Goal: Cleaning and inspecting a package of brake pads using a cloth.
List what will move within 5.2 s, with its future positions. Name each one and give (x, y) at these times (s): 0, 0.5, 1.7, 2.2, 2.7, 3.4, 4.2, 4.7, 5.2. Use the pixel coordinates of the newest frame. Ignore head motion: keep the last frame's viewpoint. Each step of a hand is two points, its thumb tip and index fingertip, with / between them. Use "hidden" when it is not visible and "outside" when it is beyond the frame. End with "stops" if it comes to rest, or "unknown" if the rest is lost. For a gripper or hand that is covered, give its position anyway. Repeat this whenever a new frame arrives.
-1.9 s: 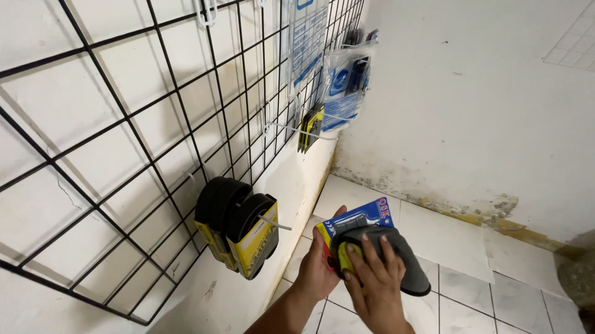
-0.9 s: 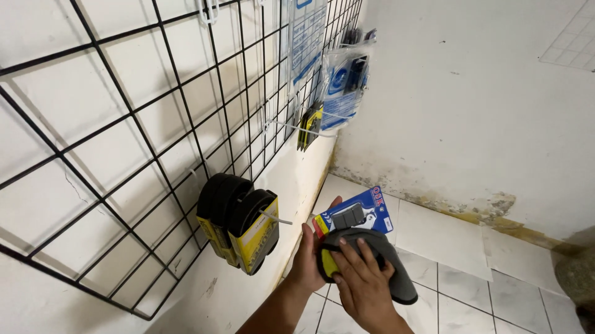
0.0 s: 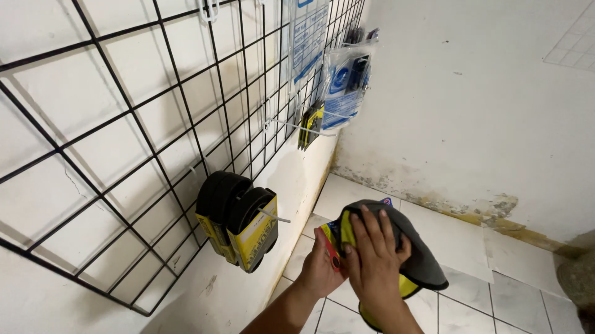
blue brake pad package: (337, 241) (353, 214) (362, 217) (361, 218) (363, 224) (362, 230) (353, 235) (359, 237) (357, 243)
gray and yellow cloth: (392, 249) (363, 259) (374, 259) (383, 250) (359, 277) (351, 287) (353, 287) (349, 288) (348, 299)
left hand: (316, 229)/(353, 227) (295, 214)/(340, 196) (318, 216)/(348, 199) (319, 223)/(346, 202) (328, 224)/(358, 207) (328, 226)/(358, 210) (315, 222)/(346, 208) (325, 228)/(357, 215) (321, 232)/(353, 217)
right hand: (347, 246)/(354, 217) (329, 283)/(325, 256) (337, 275)/(334, 252) (343, 266)/(339, 248) (357, 259)/(354, 244) (358, 257)/(352, 247) (372, 248)/(367, 236) (357, 260)/(351, 248) (361, 263)/(355, 249)

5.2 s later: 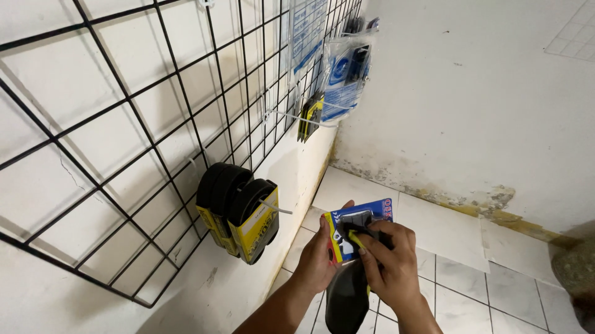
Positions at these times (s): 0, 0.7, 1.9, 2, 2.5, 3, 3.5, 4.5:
blue brake pad package: (358, 230) (356, 233) (357, 233) (354, 235) (356, 237) (358, 236) (346, 223) (346, 214)
gray and yellow cloth: (349, 285) (347, 292) (357, 289) (357, 289) (359, 288) (362, 291) (356, 268) (354, 271)
left hand: (322, 219)/(354, 205) (320, 220)/(353, 207) (318, 218)/(352, 207) (317, 221)/(349, 207) (319, 221)/(353, 209) (318, 222)/(350, 206) (301, 222)/(331, 200) (349, 236)/(351, 223)
right hand: (362, 250)/(356, 237) (366, 251)/(359, 240) (373, 251)/(365, 239) (379, 247)/(369, 237) (381, 246)/(372, 237) (393, 242)/(386, 230) (372, 247)/(369, 229) (376, 234)/(367, 226)

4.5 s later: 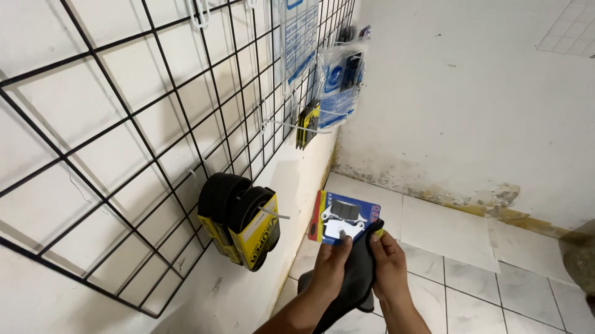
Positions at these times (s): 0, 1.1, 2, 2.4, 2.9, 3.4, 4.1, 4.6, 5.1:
blue brake pad package: (344, 219) (341, 217) (346, 220) (348, 220) (349, 224) (351, 221) (350, 226) (351, 225) (364, 233)
gray and yellow cloth: (355, 276) (367, 278) (370, 279) (376, 288) (371, 291) (372, 291) (380, 286) (375, 284) (391, 279)
left hand: (347, 240)/(349, 227) (337, 229)/(345, 228) (341, 231)/(349, 225) (340, 230)/(349, 228) (355, 245)/(348, 220) (349, 239)/(349, 223) (342, 239)/(335, 214) (339, 234)/(334, 209) (350, 240)/(348, 211)
right hand: (375, 237)/(365, 230) (375, 241)/(364, 231) (383, 231)/(384, 220) (381, 241)/(381, 232) (380, 241)/(383, 232) (376, 242)/(378, 236) (379, 247)/(378, 239) (377, 249)/(376, 240) (395, 234)/(396, 226)

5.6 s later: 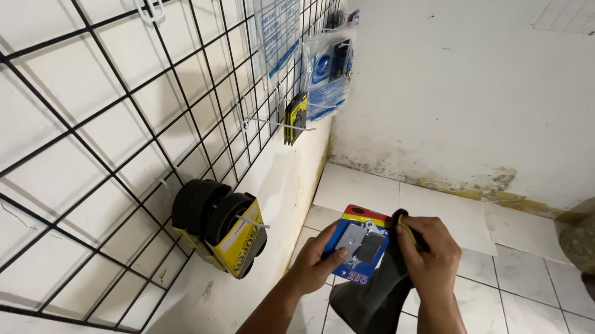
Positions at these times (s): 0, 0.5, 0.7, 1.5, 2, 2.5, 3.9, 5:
blue brake pad package: (359, 244) (357, 250) (353, 245) (328, 215) (333, 212) (340, 217) (345, 221) (356, 221)
gray and yellow cloth: (378, 288) (396, 286) (390, 293) (375, 274) (352, 289) (374, 279) (360, 292) (363, 279)
left hand: (346, 250)/(350, 221) (343, 252)/(350, 222) (337, 241)/(341, 206) (327, 233)/(333, 219) (331, 236)/(340, 221) (338, 239)/(348, 229) (348, 252)/(345, 238) (345, 245)/(351, 225)
right hand: (400, 230)/(405, 221) (398, 249)/(385, 243) (385, 241)/(379, 236) (385, 244)/(381, 228) (352, 258)/(347, 249) (369, 245)/(364, 231) (359, 243)/(362, 237) (362, 233)/(366, 229)

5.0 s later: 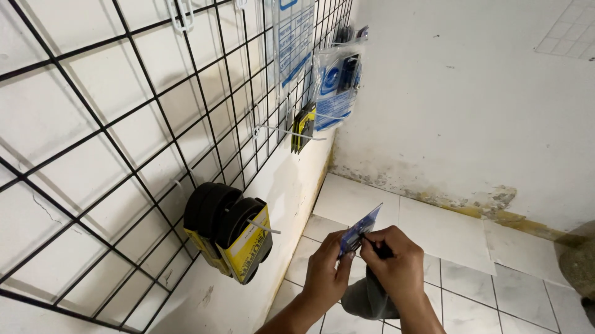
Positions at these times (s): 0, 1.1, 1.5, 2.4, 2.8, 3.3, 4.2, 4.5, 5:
blue brake pad package: (360, 232) (357, 250) (354, 248) (364, 254) (361, 250) (365, 252) (358, 256) (357, 256) (364, 254)
gray and yellow cloth: (366, 291) (372, 301) (369, 303) (367, 306) (366, 300) (380, 300) (372, 297) (369, 302) (379, 300)
left hand: (349, 256)/(356, 236) (340, 266)/(331, 225) (336, 268)/(326, 225) (345, 280)/(348, 242) (344, 276)/(348, 239) (347, 272)/(349, 235) (347, 276)/(353, 242) (345, 275)/(350, 240) (348, 274)/(350, 236)
right hand: (366, 244)/(370, 240) (385, 252)/(383, 246) (379, 265)/(377, 255) (359, 259)/(353, 247) (362, 255)/(357, 245) (387, 249)/(386, 238) (367, 234)/(364, 223) (365, 247)/(360, 236) (387, 236)/(386, 227)

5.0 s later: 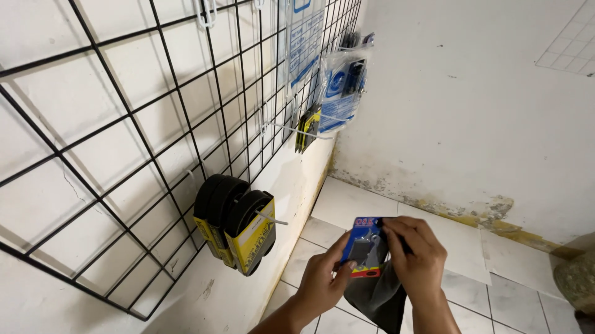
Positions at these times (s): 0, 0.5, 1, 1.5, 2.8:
gray and yellow cloth: (379, 292) (381, 288) (369, 285) (377, 296) (379, 301)
right hand: (389, 231)/(388, 222) (392, 230)/(392, 221) (365, 241)/(359, 232) (379, 245)/(373, 234) (382, 242)/(380, 231)

